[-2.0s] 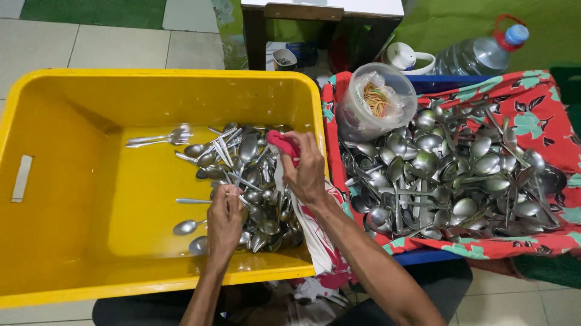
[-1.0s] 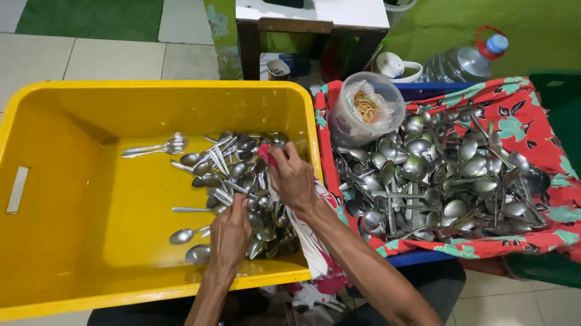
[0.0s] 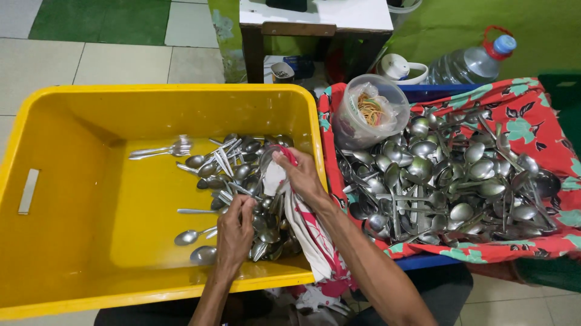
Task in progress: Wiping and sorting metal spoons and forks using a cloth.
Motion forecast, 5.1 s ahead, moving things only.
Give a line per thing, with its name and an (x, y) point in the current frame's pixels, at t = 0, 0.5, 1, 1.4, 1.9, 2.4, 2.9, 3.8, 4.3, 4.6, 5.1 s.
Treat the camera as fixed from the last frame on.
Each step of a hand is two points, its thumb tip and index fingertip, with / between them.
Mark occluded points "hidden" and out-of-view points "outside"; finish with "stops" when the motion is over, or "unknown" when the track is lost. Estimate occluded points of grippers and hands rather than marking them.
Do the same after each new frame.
red and white patterned cloth: (305, 222) (309, 232) (297, 209) (293, 217) (297, 206) (277, 232) (273, 234) (313, 240) (314, 235) (314, 236) (314, 246)
metal spoon: (261, 177) (257, 165) (238, 162) (277, 163) (285, 157) (240, 182) (222, 182) (242, 185) (244, 185) (241, 186) (244, 190)
left hand: (252, 204)/(256, 207) (243, 200)/(254, 212) (233, 199)/(251, 204) (272, 208)/(278, 215) (289, 200)/(278, 181) (244, 175)/(236, 168) (207, 162)/(230, 163) (239, 196)/(251, 197) (247, 202)/(261, 209) (241, 204)/(248, 196) (249, 206)/(260, 208)
right hand: (276, 157)/(274, 160) (262, 170)/(252, 151) (286, 154)/(286, 160) (284, 174)/(277, 167) (287, 167)/(285, 165) (254, 190)/(246, 196) (253, 200)/(257, 217) (264, 172)/(262, 164) (258, 172)/(260, 172) (271, 162)/(266, 148) (252, 178)/(244, 169)

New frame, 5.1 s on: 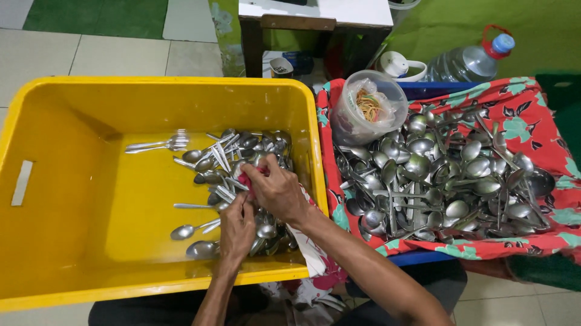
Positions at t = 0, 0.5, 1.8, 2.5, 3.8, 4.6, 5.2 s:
red and white patterned cloth: (311, 243) (304, 225) (297, 208) (298, 229) (291, 230) (289, 246) (310, 226)
metal spoon: (243, 186) (255, 178) (258, 177) (275, 218) (238, 176) (228, 189) (232, 175)
left hand: (248, 202)/(259, 204) (246, 202)/(252, 185) (258, 197)/(272, 203) (261, 160)/(260, 149) (234, 150)/(255, 149) (218, 149)/(229, 144) (225, 172)/(241, 169)
right hand: (251, 174)/(244, 165) (272, 154)/(271, 146) (297, 152)/(284, 151) (269, 165)/(272, 193) (251, 187)/(259, 200) (252, 207)/(254, 212) (297, 182)/(286, 161)

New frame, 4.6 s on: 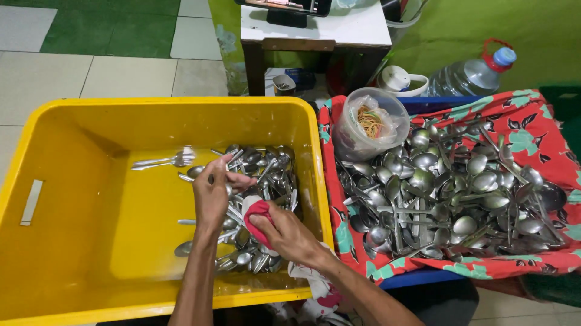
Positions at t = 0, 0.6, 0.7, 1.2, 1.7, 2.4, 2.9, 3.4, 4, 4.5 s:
red and white patterned cloth: (290, 258) (311, 238) (317, 237) (317, 251) (313, 258) (307, 224) (332, 235) (317, 305) (362, 298) (362, 284)
metal spoon: (231, 201) (236, 187) (249, 187) (258, 196) (247, 199) (335, 189) (422, 179) stops
left hand: (222, 161)/(232, 156) (229, 184)/(244, 180) (246, 194)/(255, 189) (259, 213)/(268, 208) (257, 224)/(261, 221) (284, 198)/(273, 174) unknown
right hand: (254, 219)/(257, 224) (298, 193)/(288, 173) (290, 182)/(291, 166) (273, 180)/(276, 182) (263, 189)/(258, 179) (296, 177)/(284, 174) (379, 187)/(358, 163) (357, 325)/(309, 292) (414, 308)/(379, 260) (381, 296)/(362, 264)

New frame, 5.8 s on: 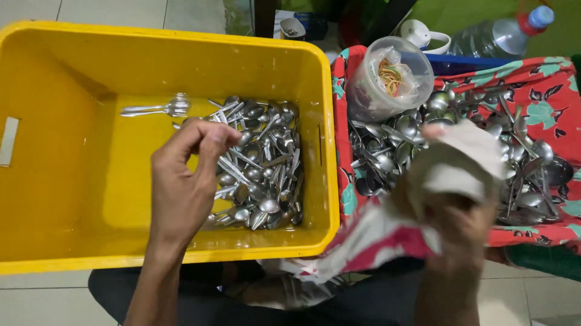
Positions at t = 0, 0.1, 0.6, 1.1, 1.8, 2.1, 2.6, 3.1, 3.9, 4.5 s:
red and white patterned cloth: (413, 210) (356, 188) (328, 204) (337, 215) (318, 215) (323, 215) (321, 215) (325, 225) (310, 209) (316, 212)
metal spoon: hidden hidden hidden hidden (242, 158) (259, 166) (256, 163) (243, 172) (262, 159) (249, 156)
left hand: (230, 136)/(241, 143) (247, 143)/(251, 144) (276, 163)/(277, 160) (220, 183)/(220, 181) (236, 182)/(247, 187) (248, 185)/(259, 191) (245, 182)/(254, 189) (238, 184)/(250, 193) (240, 191)/(245, 187) (240, 186)/(254, 194)
right hand: (418, 201)/(406, 145) (342, 150)/(357, 115) (309, 151)/(314, 135) (315, 148)/(330, 118) (273, 148)/(273, 133) (277, 149)/(276, 141) (280, 138)/(281, 129) (267, 159)/(260, 139) (277, 134)/(277, 137) (282, 144)/(283, 121)

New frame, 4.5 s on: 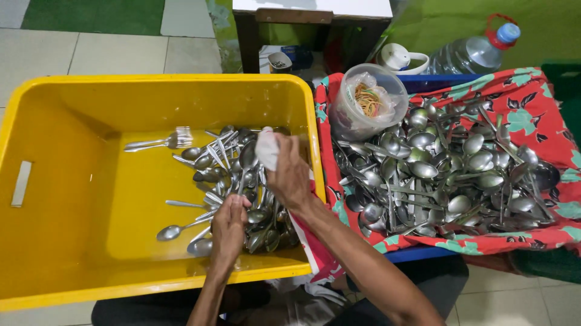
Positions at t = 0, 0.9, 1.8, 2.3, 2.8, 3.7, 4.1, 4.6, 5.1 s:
red and white patterned cloth: (310, 222) (297, 224) (294, 224) (284, 249) (289, 256) (309, 222) (304, 232) (303, 215) (288, 238)
metal spoon: (244, 172) (224, 170) (278, 177) (248, 199) (253, 194) (246, 192) (259, 198) (261, 204) (267, 237)
left hand: (237, 200)/(251, 208) (254, 198)/(251, 208) (287, 215)/(281, 193) (245, 168)/(267, 173) (248, 161)/(266, 183) (243, 191)/(259, 181) (256, 211)/(264, 197) (260, 220)/(267, 212) (244, 178)/(248, 161)
right hand: (275, 159)/(275, 138) (292, 171)/(289, 175) (281, 192)/(276, 190) (252, 213)/(263, 230) (267, 225)/(268, 237) (308, 200)/(308, 161) (281, 178)/(275, 172) (284, 166)/(274, 157) (257, 200)/(262, 211)

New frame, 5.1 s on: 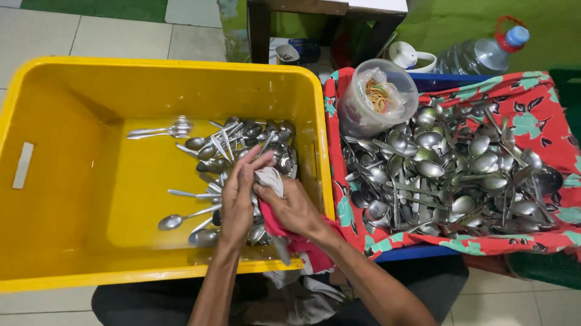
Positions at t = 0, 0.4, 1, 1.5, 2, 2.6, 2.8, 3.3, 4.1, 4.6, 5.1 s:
red and white patterned cloth: (290, 228) (306, 218) (286, 251) (303, 259) (298, 237) (291, 240) (322, 218) (295, 205) (288, 218) (322, 198) (308, 225)
metal spoon: (270, 226) (245, 195) (234, 203) hidden hidden hidden hidden hidden hidden hidden hidden
metal spoon: hidden hidden hidden hidden hidden (222, 131) (213, 132) (253, 162) (256, 149) (241, 158) (258, 175)
left hand: (247, 167)/(251, 150) (229, 155)/(250, 143) (202, 154)/(218, 153) (424, 52)/(425, 36) (280, 158)/(262, 171) (225, 134)/(216, 131) (191, 135)/(194, 126) (238, 131)/(241, 130) (244, 138)/(244, 136) (238, 169)/(252, 171) (256, 188)/(265, 190)
right hand: (260, 189)/(265, 200) (253, 202)/(250, 194) (255, 225)/(251, 232) (296, 206)/(289, 193) (272, 235)/(269, 228) (281, 232)/(276, 221) (345, 196)/(339, 187) (276, 136)/(277, 161) (270, 185)/(268, 192) (301, 160)/(308, 138) (263, 160)/(265, 162)

